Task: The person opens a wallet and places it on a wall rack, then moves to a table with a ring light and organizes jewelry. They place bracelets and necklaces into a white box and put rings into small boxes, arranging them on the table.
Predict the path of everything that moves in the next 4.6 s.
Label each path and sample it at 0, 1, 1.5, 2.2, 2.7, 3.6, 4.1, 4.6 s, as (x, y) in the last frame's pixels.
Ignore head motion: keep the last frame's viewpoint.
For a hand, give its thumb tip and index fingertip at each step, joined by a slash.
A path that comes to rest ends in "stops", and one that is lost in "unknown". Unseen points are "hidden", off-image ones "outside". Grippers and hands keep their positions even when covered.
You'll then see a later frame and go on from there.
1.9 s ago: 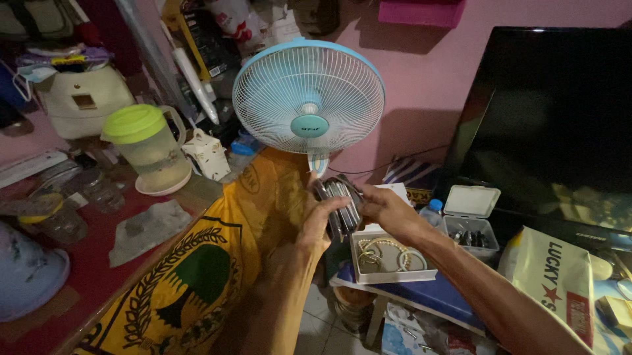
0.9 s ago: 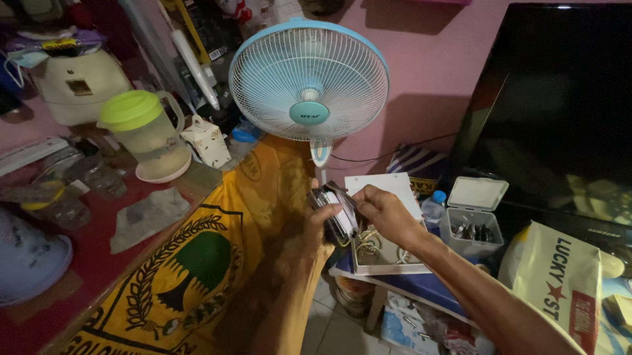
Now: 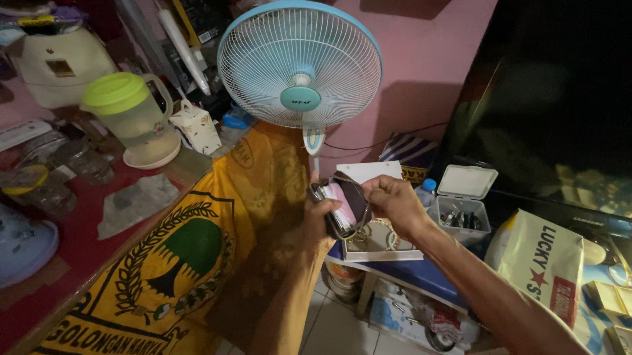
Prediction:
dark patterned zip wallet: (341, 205) (347, 198) (349, 199) (348, 198) (349, 200) (346, 201) (350, 195) (352, 196)
left hand: (335, 206)/(320, 170) (332, 205)/(326, 163) (348, 203)/(333, 168) (338, 203)/(334, 159) (347, 200)/(340, 167) (334, 206)/(339, 167) (348, 206)/(338, 172) (353, 198)/(340, 163)
right hand: (365, 192)/(361, 192) (365, 202)/(364, 193) (360, 208)/(365, 190) (360, 211)/(367, 187) (364, 209)/(369, 188) (375, 212)/(354, 200) (359, 207)/(358, 210) (371, 198)/(366, 208)

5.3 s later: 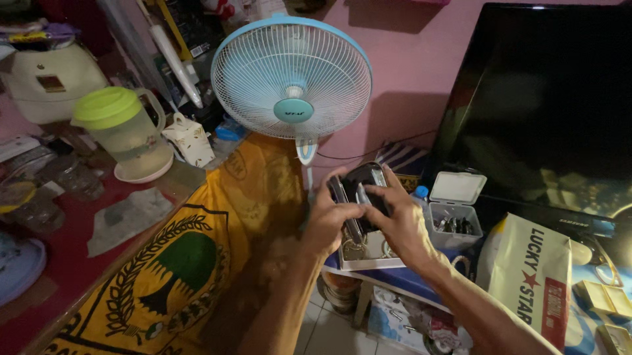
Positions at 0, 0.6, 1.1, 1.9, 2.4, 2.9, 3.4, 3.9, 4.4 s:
dark patterned zip wallet: (357, 199) (359, 197) (367, 195) (372, 197) (373, 197) (364, 197) (360, 197) stops
left hand: (361, 206)/(347, 169) (353, 217)/(352, 168) (364, 213)/(356, 169) (365, 201)/(369, 163) (368, 204)/(369, 163) (344, 180)/(351, 163) (327, 174)/(346, 161) (318, 172)/(345, 158) (318, 172)/(345, 160)
right hand: (369, 209)/(372, 190) (374, 199)/(371, 201) (384, 192)/(383, 200) (373, 225)/(369, 216) (390, 208)/(381, 190) (381, 207)/(382, 185) (374, 207)/(370, 197) (377, 207)/(371, 190) (371, 210)/(374, 190)

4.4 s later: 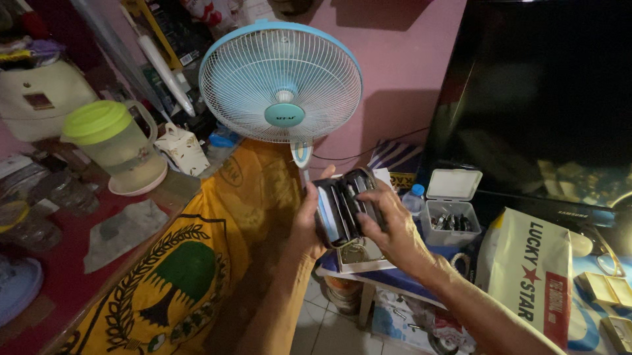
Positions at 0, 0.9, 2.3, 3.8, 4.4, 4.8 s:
dark patterned zip wallet: (347, 205) (350, 204) (345, 201) (181, 174) (111, 210) (33, 231)
left hand: (306, 184)/(333, 169) (327, 189)/(330, 169) (339, 209)/(331, 168) (179, 179)/(181, 171) (110, 209)/(83, 197) (29, 234)/(6, 216)
right hand: (362, 219)/(364, 198) (359, 205)/(357, 208) (355, 205)/(351, 207) (229, 205)/(231, 204) (174, 203)/(178, 201) (101, 180)/(106, 186)

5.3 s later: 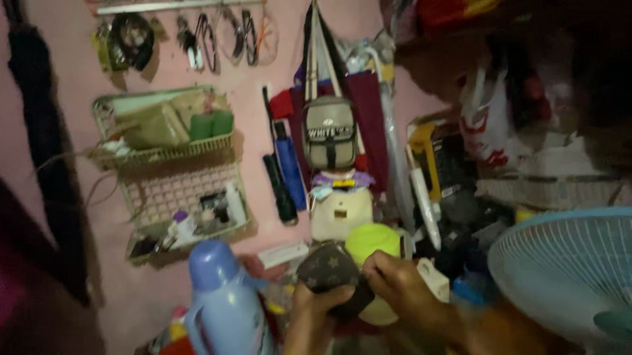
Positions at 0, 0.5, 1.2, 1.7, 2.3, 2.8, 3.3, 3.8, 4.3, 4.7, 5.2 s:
dark patterned zip wallet: (334, 278) (300, 249) (345, 182) (332, 102) hidden hidden hidden hidden hidden hidden hidden
left hand: (350, 291)/(337, 253) (311, 256)/(308, 228) (359, 192)/(316, 152) (307, 164)/(280, 137) (314, 187)/(295, 169) (338, 183)/(322, 169) (470, 219)/(466, 205) outside unknown
right hand: (370, 274)/(372, 276) (327, 240)/(328, 242) (349, 184)/(339, 168) (334, 109)/(334, 87) (334, 116)/(336, 116) (343, 156)/(348, 125) (543, 201)/(543, 160) unknown

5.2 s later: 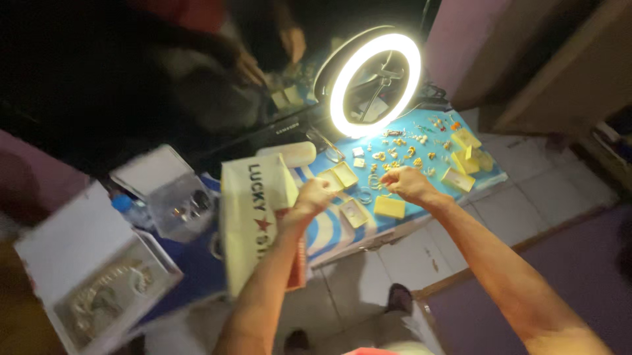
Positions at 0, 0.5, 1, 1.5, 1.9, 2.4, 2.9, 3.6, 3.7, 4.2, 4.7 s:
small ring: (354, 212) (354, 212) hidden hidden hidden hidden (355, 177) (241, 132) (223, 142) (207, 176) hidden
left hand: (335, 192)/(330, 195) (351, 185)/(348, 192) (357, 190)/(351, 189) (346, 192)/(347, 192) (348, 189)/(348, 187) (349, 184)/(347, 180) (360, 167)/(365, 169) (231, 125)/(234, 127) (212, 139)/(210, 140) (184, 175)/(180, 173) (149, 180)/(151, 177)
right hand: (387, 189)/(381, 181) (387, 172)/(381, 170) (371, 186)/(370, 183) (362, 186)/(353, 184) (362, 187)/(356, 183) (367, 181)/(365, 178) (367, 175)/(365, 176) (237, 129)/(234, 127) (217, 141)/(214, 136) (189, 171)/(187, 171) (209, 195)/(206, 193)

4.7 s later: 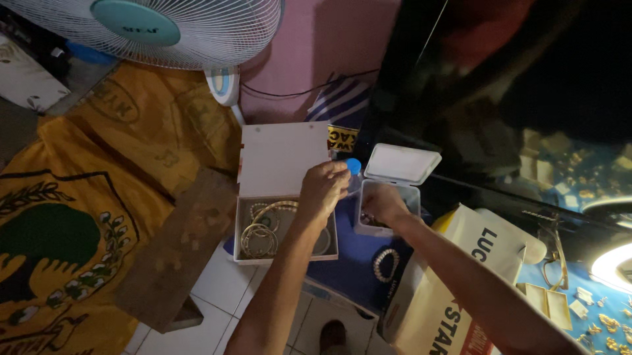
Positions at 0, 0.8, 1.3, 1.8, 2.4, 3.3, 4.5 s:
Lucky Star cardboard box: (459, 291) (459, 291) (460, 300) (453, 279) (474, 301) outside hidden
left hand: (348, 172)/(348, 167) (349, 148)/(349, 150) (442, 304)/(424, 241) (439, 275)/(408, 243) (463, 297)/(420, 244) outside outside
right hand: (365, 207)/(363, 202) (464, 205)/(458, 196) (511, 240)/(527, 223) (485, 255)/(491, 249) (494, 258)/(479, 252) outside outside/(174, 328)

